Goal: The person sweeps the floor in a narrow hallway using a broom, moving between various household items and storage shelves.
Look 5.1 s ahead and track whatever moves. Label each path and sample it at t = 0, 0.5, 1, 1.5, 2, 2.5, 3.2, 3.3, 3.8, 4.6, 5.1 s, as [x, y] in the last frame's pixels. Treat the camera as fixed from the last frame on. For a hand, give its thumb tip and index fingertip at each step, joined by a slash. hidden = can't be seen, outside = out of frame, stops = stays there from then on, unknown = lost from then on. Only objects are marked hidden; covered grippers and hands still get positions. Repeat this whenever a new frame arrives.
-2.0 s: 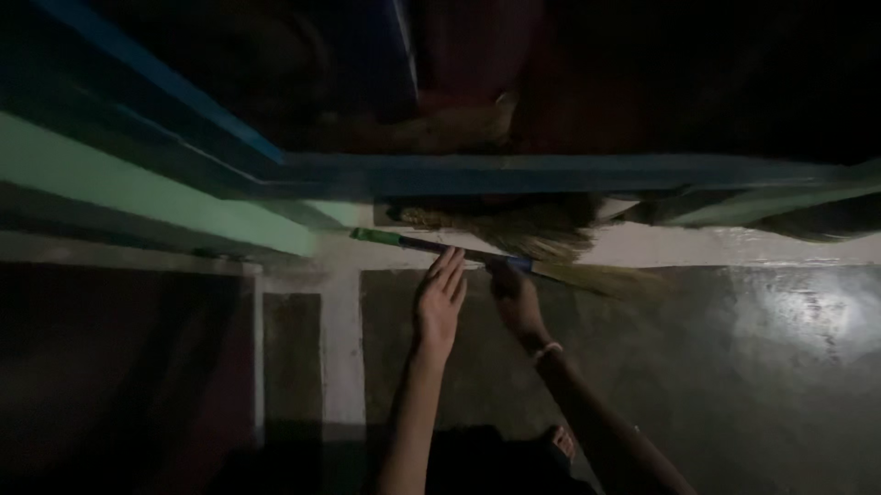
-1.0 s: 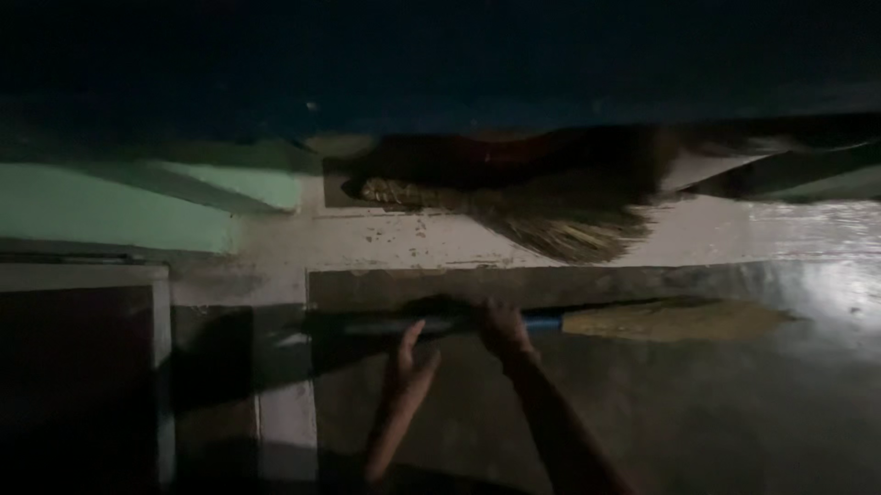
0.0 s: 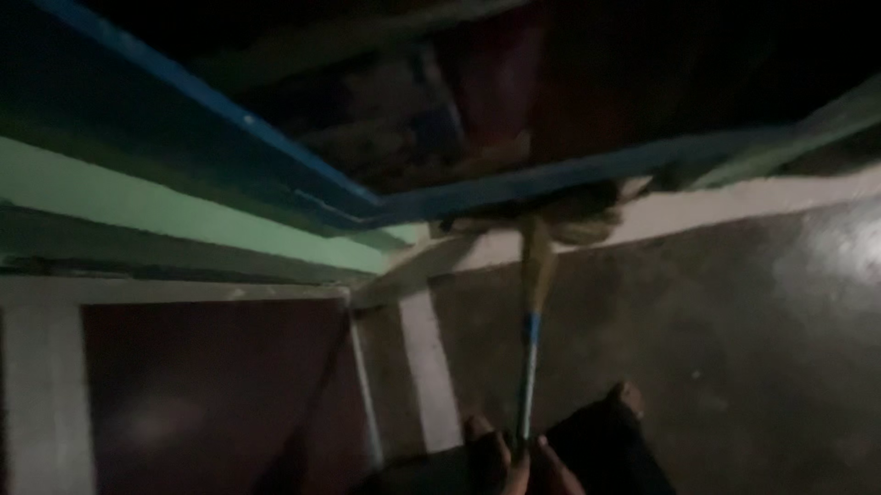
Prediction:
grass broom with blue and green handle: [531, 334] [438, 326] [680, 367] [712, 453] [666, 459] [827, 442] [729, 471] [709, 487] [687, 454] [472, 484] outside
left hand: [535, 427]/[507, 421] [459, 400]/[450, 394] [570, 424]/[573, 427] outside outside outside/[674, 487] [661, 480]/[657, 478] [638, 458]/[635, 457] [579, 410]/[575, 412] [441, 417]/[431, 404] [536, 389]/[534, 390]
right hand: [510, 432]/[517, 417] [458, 433]/[458, 420] [615, 489]/[623, 475] outside outside outside outside outside outside [462, 393]/[455, 396] [555, 418]/[551, 426]

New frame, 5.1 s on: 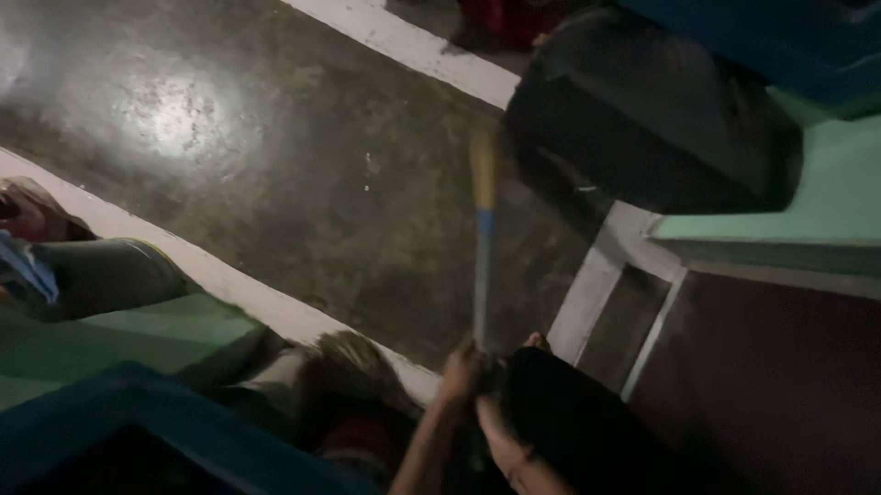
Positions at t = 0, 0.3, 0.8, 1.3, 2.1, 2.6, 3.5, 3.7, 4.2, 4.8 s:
grass broom with blue and green handle: [485, 227] [447, 215] [428, 108] [269, 29] [220, 85] [174, 155] [109, 170] [11, 115] [143, 178] [93, 62]
left hand: [476, 351]/[479, 344] [442, 319]/[443, 322] [422, 213]/[426, 205] [335, 129]/[343, 126] [271, 206]/[275, 194] [213, 240]/[225, 239] [180, 246]/[190, 243] [141, 222]/[149, 215] [247, 159]/[257, 158] [204, 48]/[206, 52]
right hand: [476, 341]/[486, 324] [425, 318]/[435, 305] [412, 229]/[419, 219] [336, 131]/[333, 121] [257, 212]/[258, 192] [217, 250]/[223, 238] [138, 260]/[151, 236] [102, 237]/[106, 205] [255, 153]/[250, 144] outside/[180, 13]

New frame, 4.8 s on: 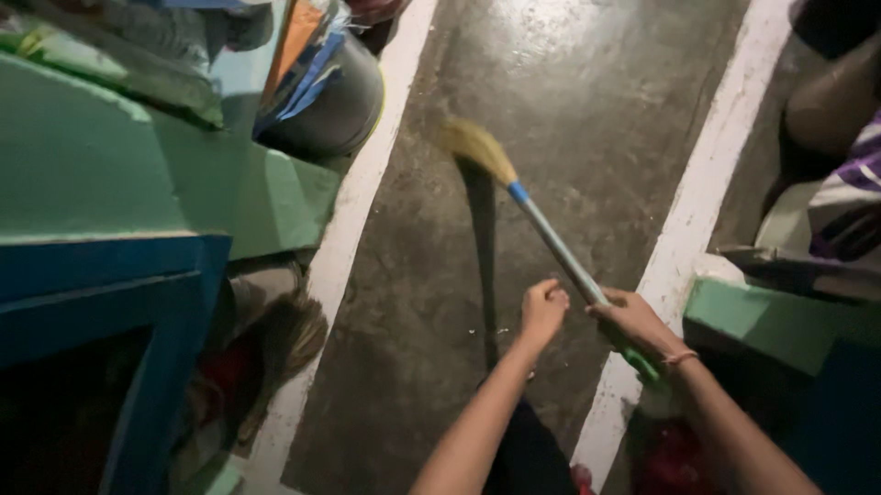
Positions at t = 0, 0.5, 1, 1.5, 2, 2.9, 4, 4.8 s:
grass broom with blue and green handle: [522, 198] [401, 286] [420, 160] [459, 66] [521, 18] outside [592, 115] [600, 139]
left hand: [559, 293]/[558, 282] [464, 334]/[448, 329] [486, 265]/[478, 260] [490, 260]/[477, 244] [491, 208]/[495, 201] [626, 180]/[601, 175] [608, 207]/[610, 220] [606, 219]/[611, 218]
right hand: [593, 312]/[585, 300] [479, 362]/[472, 338] [471, 278]/[478, 250] [477, 204]/[494, 175] [559, 110]/[555, 112] [690, 99]/[704, 69] [683, 269]/[682, 223] [662, 290]/[672, 258]

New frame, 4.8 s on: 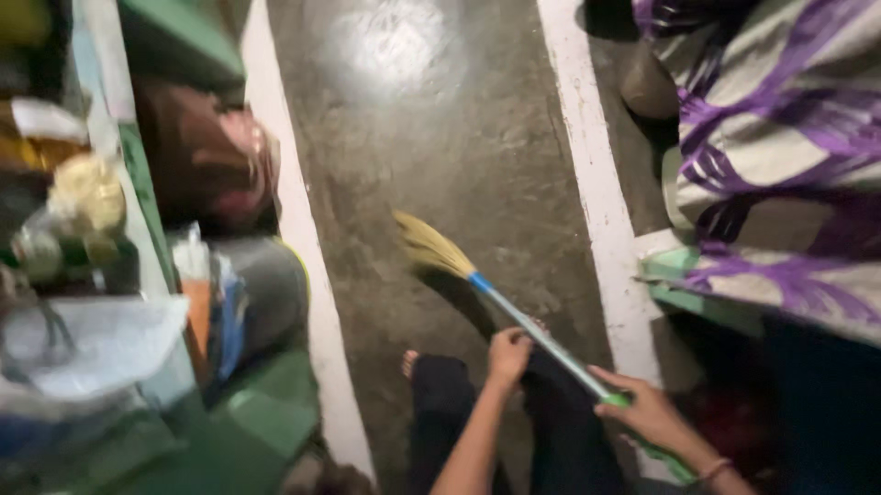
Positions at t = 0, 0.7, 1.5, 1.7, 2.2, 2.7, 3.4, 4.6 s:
grass broom with blue and green handle: [483, 286] [494, 324] [479, 348] [460, 259] [544, 402] [497, 218] [522, 159] [599, 50]
left hand: [528, 338]/[532, 330] [465, 396]/[470, 382] [412, 424]/[406, 424] [372, 341]/[370, 335] [396, 366]/[396, 351] [401, 316]/[405, 319] [425, 267]/[428, 268] [430, 216]/[436, 215]
right hand: [598, 404]/[592, 363] [514, 479]/[531, 441] [385, 437]/[420, 415] [374, 356]/[406, 333] [440, 426]/[466, 433] [417, 315]/[455, 300] [458, 283]/[494, 264] [540, 161]/[571, 136]

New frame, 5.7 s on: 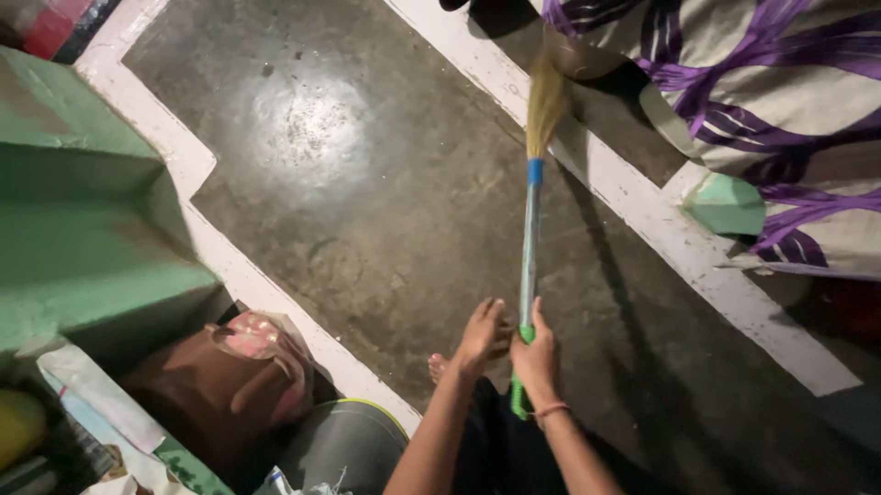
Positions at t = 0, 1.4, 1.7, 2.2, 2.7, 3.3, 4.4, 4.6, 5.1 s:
grass broom with blue and green handle: [534, 179] [431, 230] [393, 297] [353, 244] [235, 239] [295, 247] [461, 313] [390, 226] [248, 248]
left hand: [495, 307]/[499, 306] [419, 380]/[404, 347] [403, 427]/[403, 419] [352, 394]/[339, 365] [289, 347]/[285, 334] [455, 300]/[432, 302] [554, 256]/[544, 279] [508, 179]/[489, 202] [395, 203]/[378, 227]
right hand: [515, 333]/[534, 297] [412, 408]/[429, 380] [392, 441]/[407, 408] [372, 437]/[373, 391] [300, 369]/[291, 336] [437, 321]/[419, 289] [559, 258]/[534, 257] [512, 189]/[486, 182] [348, 209]/[296, 200]

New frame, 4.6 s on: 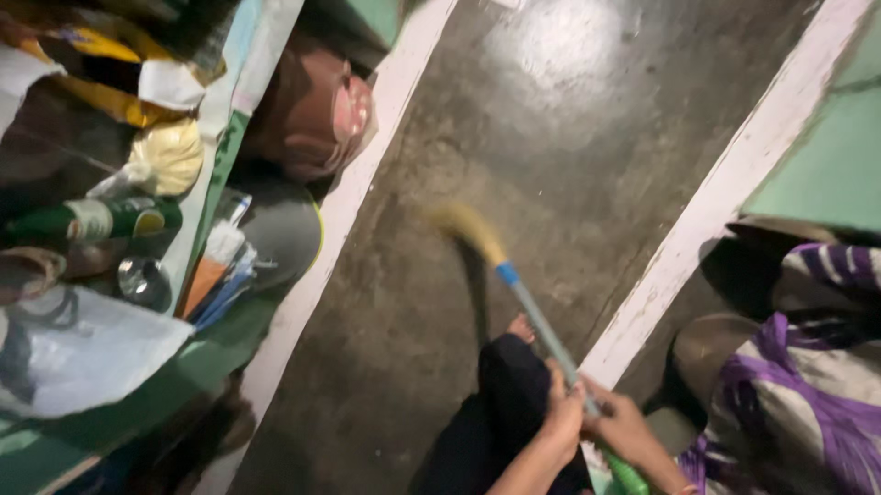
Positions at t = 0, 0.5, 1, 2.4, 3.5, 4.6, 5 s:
grass broom with blue and green handle: [511, 281] [468, 195] [525, 108] [417, 30] [572, 20] [588, 154] [572, 136]
left hand: [580, 385]/[553, 361] [540, 309]/[511, 288] [539, 223]/[525, 202] [436, 154]/[429, 139] [470, 169]/[473, 172] [490, 204]/[496, 207] [528, 222]/[533, 229]
right hand: [578, 415]/[576, 378] [540, 326]/[538, 285] [529, 239]/[550, 206] [426, 144]/[440, 123] [500, 193]/[542, 164] [593, 298]/[615, 273] [572, 314]/[599, 273]

